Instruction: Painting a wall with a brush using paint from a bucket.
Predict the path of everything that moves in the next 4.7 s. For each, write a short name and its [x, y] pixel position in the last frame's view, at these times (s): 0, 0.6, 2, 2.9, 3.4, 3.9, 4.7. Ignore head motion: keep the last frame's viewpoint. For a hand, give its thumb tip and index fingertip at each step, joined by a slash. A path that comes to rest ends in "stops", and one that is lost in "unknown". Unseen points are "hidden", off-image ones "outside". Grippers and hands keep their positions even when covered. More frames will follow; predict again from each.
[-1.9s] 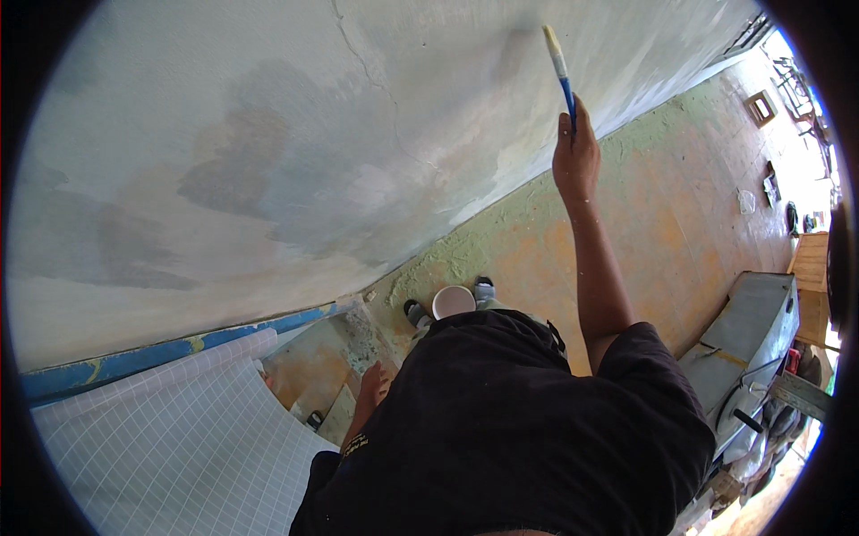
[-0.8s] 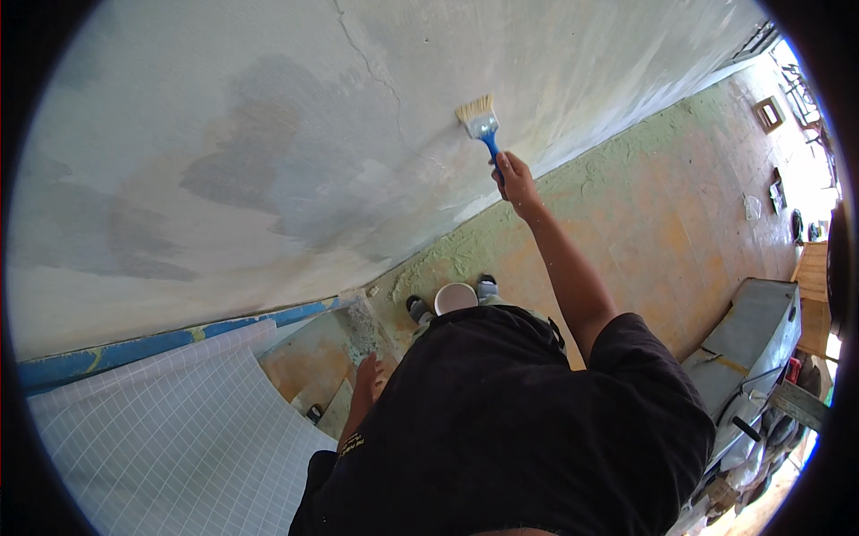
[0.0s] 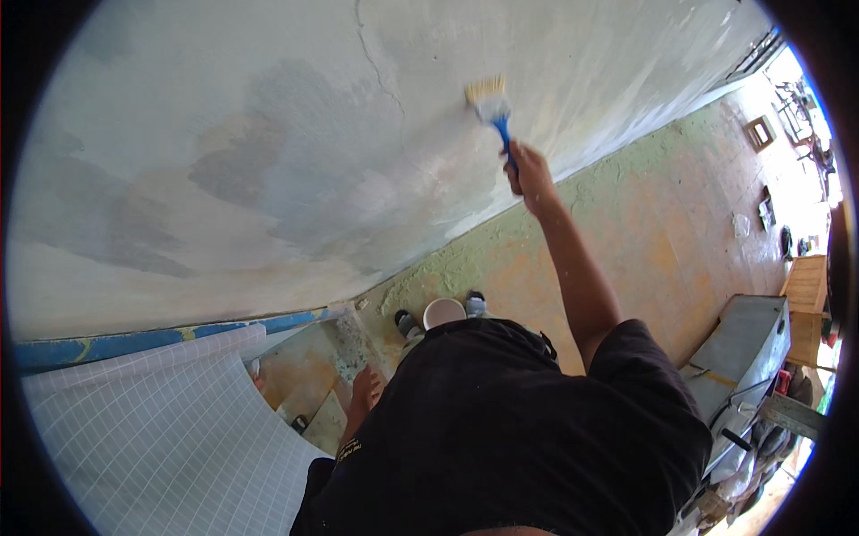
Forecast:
blue-handled paintbrush: [501, 122] [500, 58] [515, 110] [514, 160] [513, 41] [464, 76] [430, 128]
left hand: [372, 367]/[372, 368] [380, 362]/[375, 364] [381, 365]/[383, 362] [391, 359]/[390, 354] [384, 354]/[388, 354] stops
right hand: [514, 143]/[502, 156] [526, 91]/[510, 107] [531, 133]/[522, 146] [529, 167]/[526, 183] [541, 74]/[527, 92] [507, 92]/[499, 119] [459, 149]/[452, 175]

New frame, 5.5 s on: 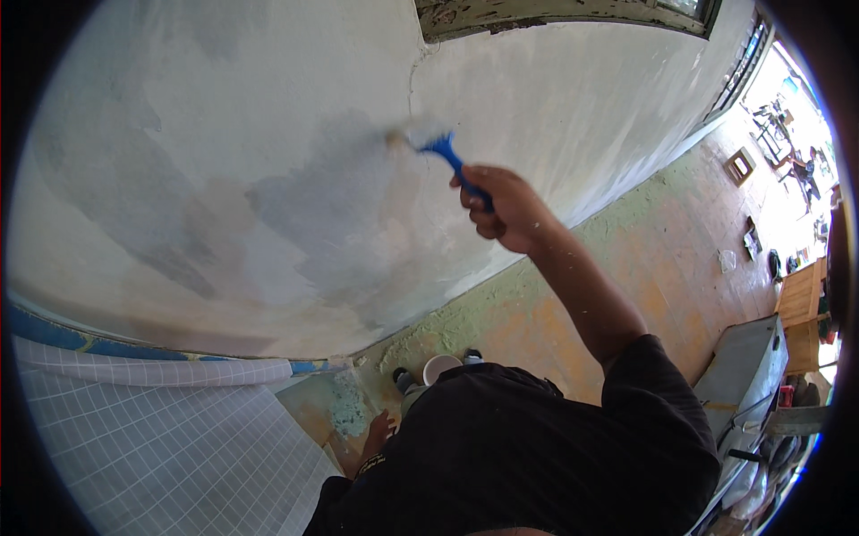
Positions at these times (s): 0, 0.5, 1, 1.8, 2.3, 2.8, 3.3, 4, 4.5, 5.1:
blue-handled paintbrush: [440, 146] [437, 246] [443, 127] [461, 172] [454, 94] [459, 378] [479, 422] [436, 395] [447, 375] [444, 380]
left hand: [386, 411]/[387, 412] [383, 405]/[387, 409] [377, 395]/[375, 395] unknown
right hand: [470, 167]/[458, 185] [449, 255]/[445, 268] [470, 158]/[456, 174] [478, 195]/[470, 211] [482, 134]/[463, 154] [465, 387]/[458, 396] [478, 431]/[468, 435] [430, 400]/[428, 403] [442, 377]/[440, 382] [440, 380]/[440, 385]

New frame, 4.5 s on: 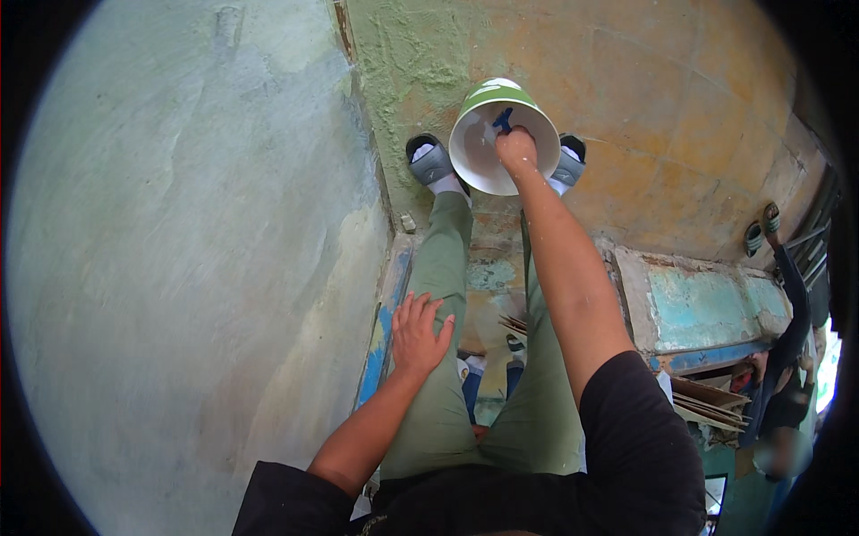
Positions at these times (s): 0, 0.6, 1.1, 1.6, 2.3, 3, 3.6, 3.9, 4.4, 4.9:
blue-handled paintbrush: [503, 119] [509, 126] [495, 140] [506, 158] [502, 161] stops
right hand: [501, 133]/[508, 137] [506, 137]/[514, 140] [505, 161]/[509, 156] [512, 192]/[519, 182] [508, 190]/[514, 183] [506, 184]/[510, 179] stops

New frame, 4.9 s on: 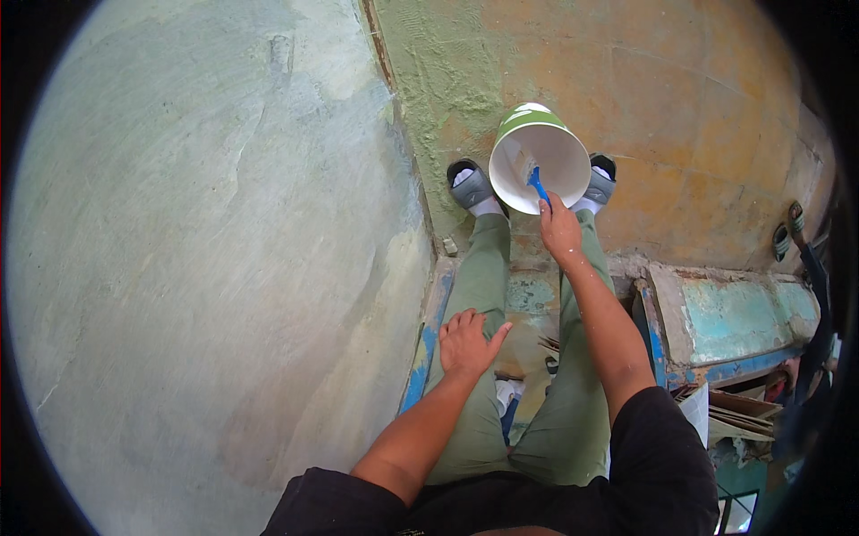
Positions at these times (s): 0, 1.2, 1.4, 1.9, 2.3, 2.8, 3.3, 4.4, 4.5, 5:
blue-handled paintbrush: [534, 178] [426, 86] [395, 85] [386, 76] [314, 64] [320, 40] [400, 46] [404, 57] [373, 57] [390, 20]
left hand: [505, 328]/[482, 318] [494, 317]/[476, 302] [504, 323]/[482, 309] [503, 317]/[480, 303] [499, 309]/[475, 298] [491, 307]/[468, 294] stops
right hand: [544, 203]/[546, 198] [440, 85]/[462, 96] [404, 80]/[434, 90] [396, 79]/[416, 84] [339, 55]/[370, 70] [339, 40]/[370, 49] [414, 46]/[432, 57] [413, 58]/[425, 65] [384, 62]/[397, 70] [413, 33]/[416, 30]

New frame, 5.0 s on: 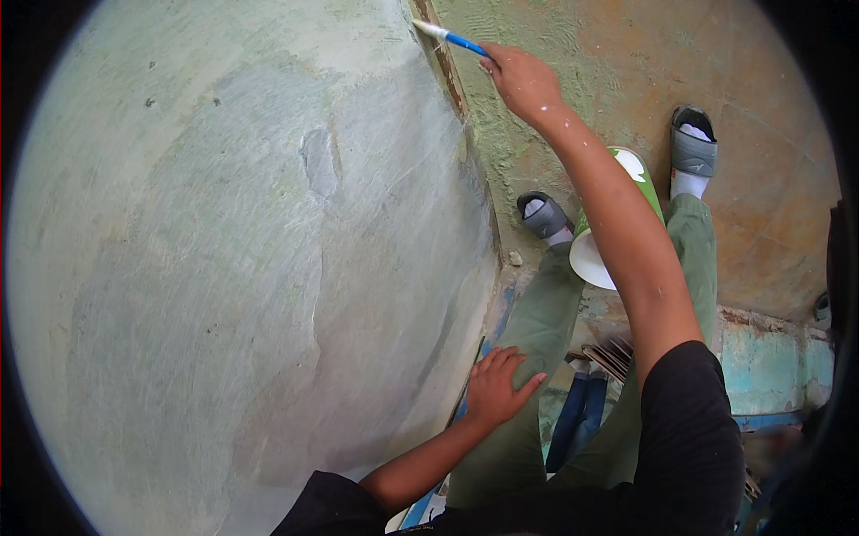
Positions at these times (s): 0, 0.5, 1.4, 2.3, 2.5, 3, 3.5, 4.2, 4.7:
blue-handled paintbrush: [454, 39] [479, 136] [479, 161] [288, 140] [256, 146] [385, 113] [398, 181] [389, 274] [445, 118]
right hand: [486, 61]/[488, 52] [514, 132]/[498, 131] [516, 164]/[501, 154] [330, 138]/[379, 128] [317, 128]/[343, 136] [424, 134]/[436, 134] [430, 174]/[456, 190] [431, 288]/[439, 292] [461, 123]/[483, 127]

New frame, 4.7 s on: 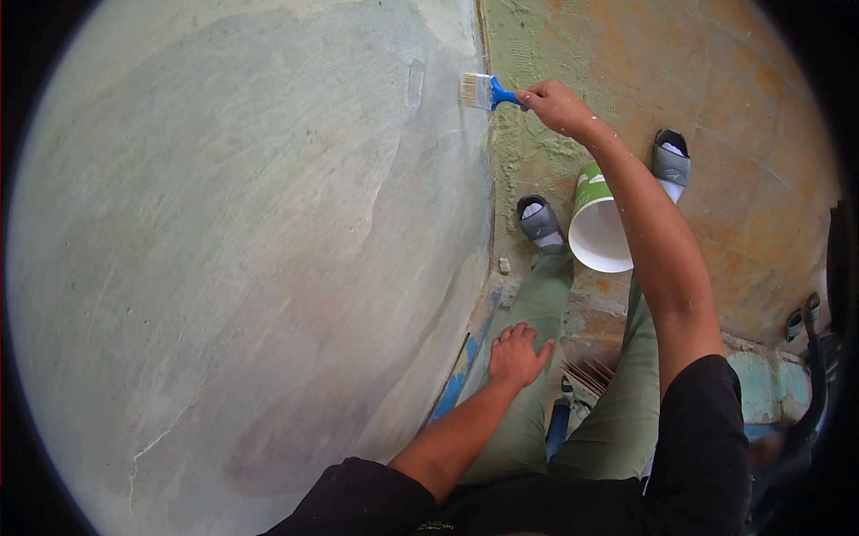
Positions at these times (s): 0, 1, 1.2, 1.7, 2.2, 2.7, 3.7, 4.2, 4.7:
blue-handled paintbrush: [498, 94] [445, 141] [342, 227] [396, 163] [470, 129] [608, 265] [609, 202] [614, 243] [605, 245]
left hand: [549, 344]/[531, 334] [557, 363]/[539, 353] [557, 364]/[539, 355] [559, 361]/[538, 354] [564, 362]/[544, 352] [559, 363]/[540, 352] stops
right hand: [512, 97]/[522, 109] [481, 152]/[489, 154] [427, 234]/[438, 221] [436, 180]/[445, 176] [493, 142]/[502, 153] [632, 292]/[630, 291] [613, 217]/[617, 218] [618, 271]/[623, 269] [609, 268]/[615, 271]

